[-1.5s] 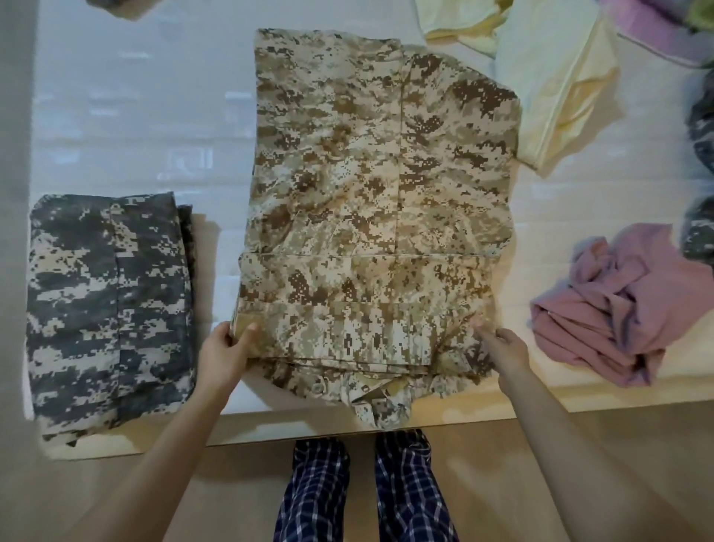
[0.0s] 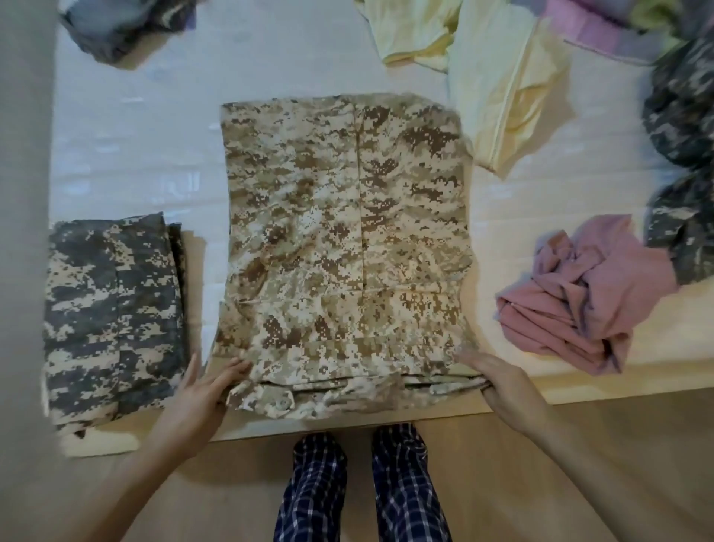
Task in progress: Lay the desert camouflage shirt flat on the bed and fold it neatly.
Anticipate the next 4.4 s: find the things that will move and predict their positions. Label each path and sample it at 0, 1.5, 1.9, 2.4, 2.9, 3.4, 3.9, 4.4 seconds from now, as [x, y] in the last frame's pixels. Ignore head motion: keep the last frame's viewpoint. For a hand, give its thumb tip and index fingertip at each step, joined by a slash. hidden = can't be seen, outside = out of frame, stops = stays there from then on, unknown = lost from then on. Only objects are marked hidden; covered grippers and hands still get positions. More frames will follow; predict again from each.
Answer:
desert camouflage shirt: [348, 257] [338, 271] [337, 269] [339, 270] [334, 267] [343, 257] [391, 265] [399, 259]
left hand: [216, 405]/[245, 365] [320, 200]/[304, 160] [316, 191]/[327, 168] [298, 176]/[281, 161] [234, 261]/[219, 268] [310, 243]/[295, 202] [366, 269]/[352, 230] [389, 259]/[364, 219]
right hand: [494, 389]/[456, 355] [363, 199]/[373, 155] [370, 201]/[348, 174] [359, 188]/[367, 157] [321, 248]/[340, 212] [326, 199]/[327, 196] [411, 226]/[432, 217] [432, 216]/[446, 214]

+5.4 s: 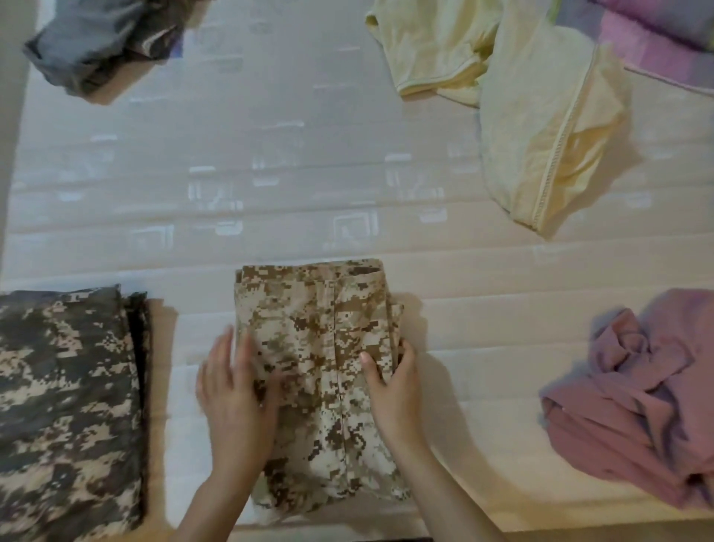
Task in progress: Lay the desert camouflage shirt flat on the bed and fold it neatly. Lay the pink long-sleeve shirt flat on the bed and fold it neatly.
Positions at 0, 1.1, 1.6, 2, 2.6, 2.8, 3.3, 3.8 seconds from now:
desert camouflage shirt: [320, 382] [252, 411] [266, 420] stops
pink long-sleeve shirt: [638, 393] [638, 393] [623, 390] [617, 389] outside outside hidden hidden
left hand: [278, 361]/[242, 327] [260, 506]/[261, 456] [568, 438]/[541, 394] [667, 418]/[645, 408] outside outside unknown
right hand: [362, 353]/[395, 337] [329, 433]/[357, 391] outside outside outside unknown

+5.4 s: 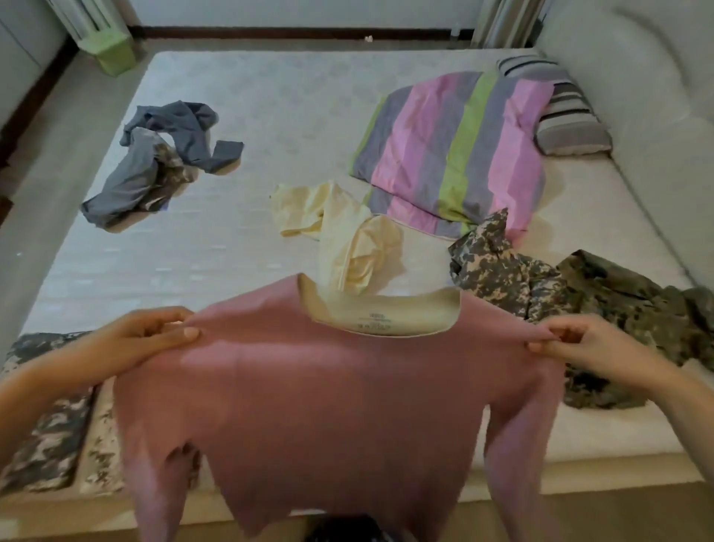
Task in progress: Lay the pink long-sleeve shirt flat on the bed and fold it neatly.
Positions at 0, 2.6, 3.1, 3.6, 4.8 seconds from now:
pink long-sleeve shirt: [340, 408] [345, 373] [342, 383] stops
left hand: [201, 330]/[204, 335] [308, 389]/[306, 383] [298, 349]/[288, 351] [324, 361]/[329, 359] [238, 435]/[228, 438]
right hand: [527, 350]/[528, 356] [430, 326]/[433, 330] [409, 333]/[415, 319] [413, 316]/[412, 312] [375, 370]/[379, 344]

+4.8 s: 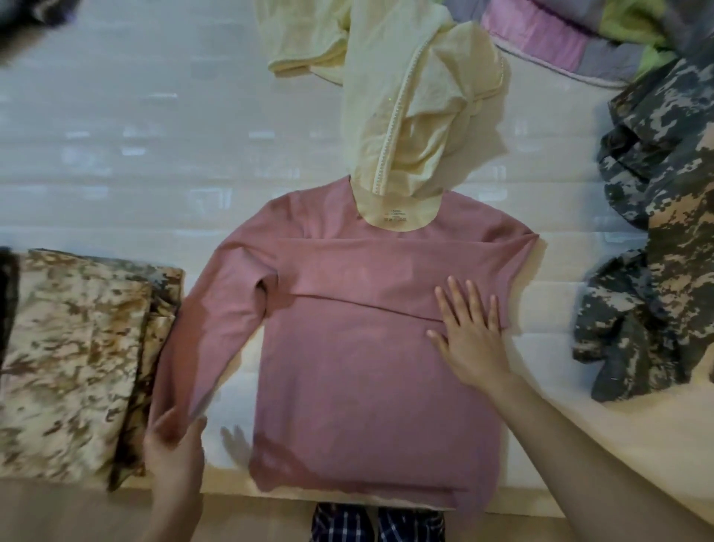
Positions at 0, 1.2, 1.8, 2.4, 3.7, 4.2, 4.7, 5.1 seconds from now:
pink long-sleeve shirt: [379, 341] [358, 364] [377, 355] [382, 344] [376, 343] [383, 328] [385, 353] [385, 357]
left hand: [205, 416]/[194, 413] [166, 413]/[155, 408] [317, 323]/[311, 301] [265, 296]/[275, 285] [302, 256]/[290, 204] [274, 207]/[265, 200] [269, 417]/[280, 405] [272, 380]/[265, 375]
right hand: [431, 328]/[442, 285] [414, 343]/[435, 296] [493, 263]/[494, 253] [492, 286]/[495, 278] [475, 267]/[492, 205] [528, 208]/[522, 195] [517, 440]/[498, 395] [503, 388]/[522, 382]

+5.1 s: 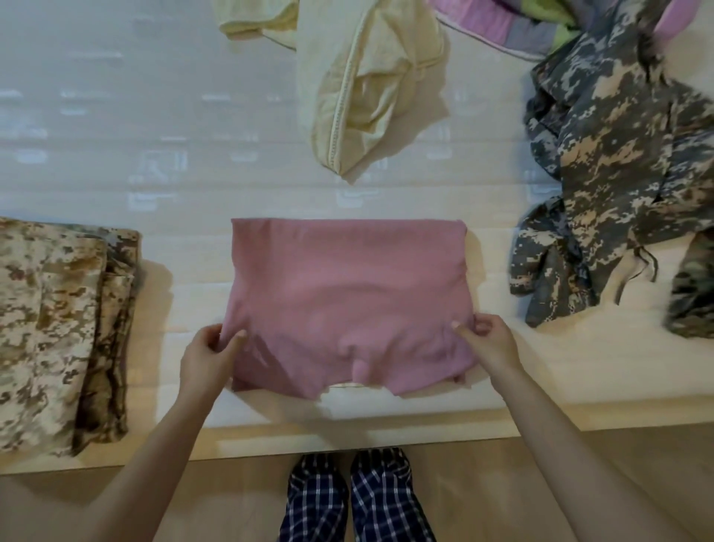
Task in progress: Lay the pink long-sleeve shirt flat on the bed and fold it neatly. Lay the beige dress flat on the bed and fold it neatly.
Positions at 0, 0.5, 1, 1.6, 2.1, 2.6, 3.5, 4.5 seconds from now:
pink long-sleeve shirt: [349, 304] [349, 304] [350, 300] [348, 304] [417, 297] [415, 300] [400, 314] [365, 342]
pale yellow-beige dress: [355, 69] [355, 69] [355, 69] [355, 69] [355, 69] [355, 69] [355, 69] [327, 35]
left hand: [242, 332]/[233, 331] [250, 268]/[234, 260] [235, 230]/[220, 228] [265, 317]/[259, 321] [398, 349]/[393, 317] [394, 261]/[367, 230] [366, 330]/[356, 326] [250, 288]/[242, 250]
right hand: [455, 322]/[471, 318] [442, 266]/[457, 254] [461, 222]/[475, 215] [349, 316]/[363, 274] [446, 290]/[449, 286] [446, 308]/[449, 304] [435, 323]/[447, 306] [330, 146]/[335, 147]

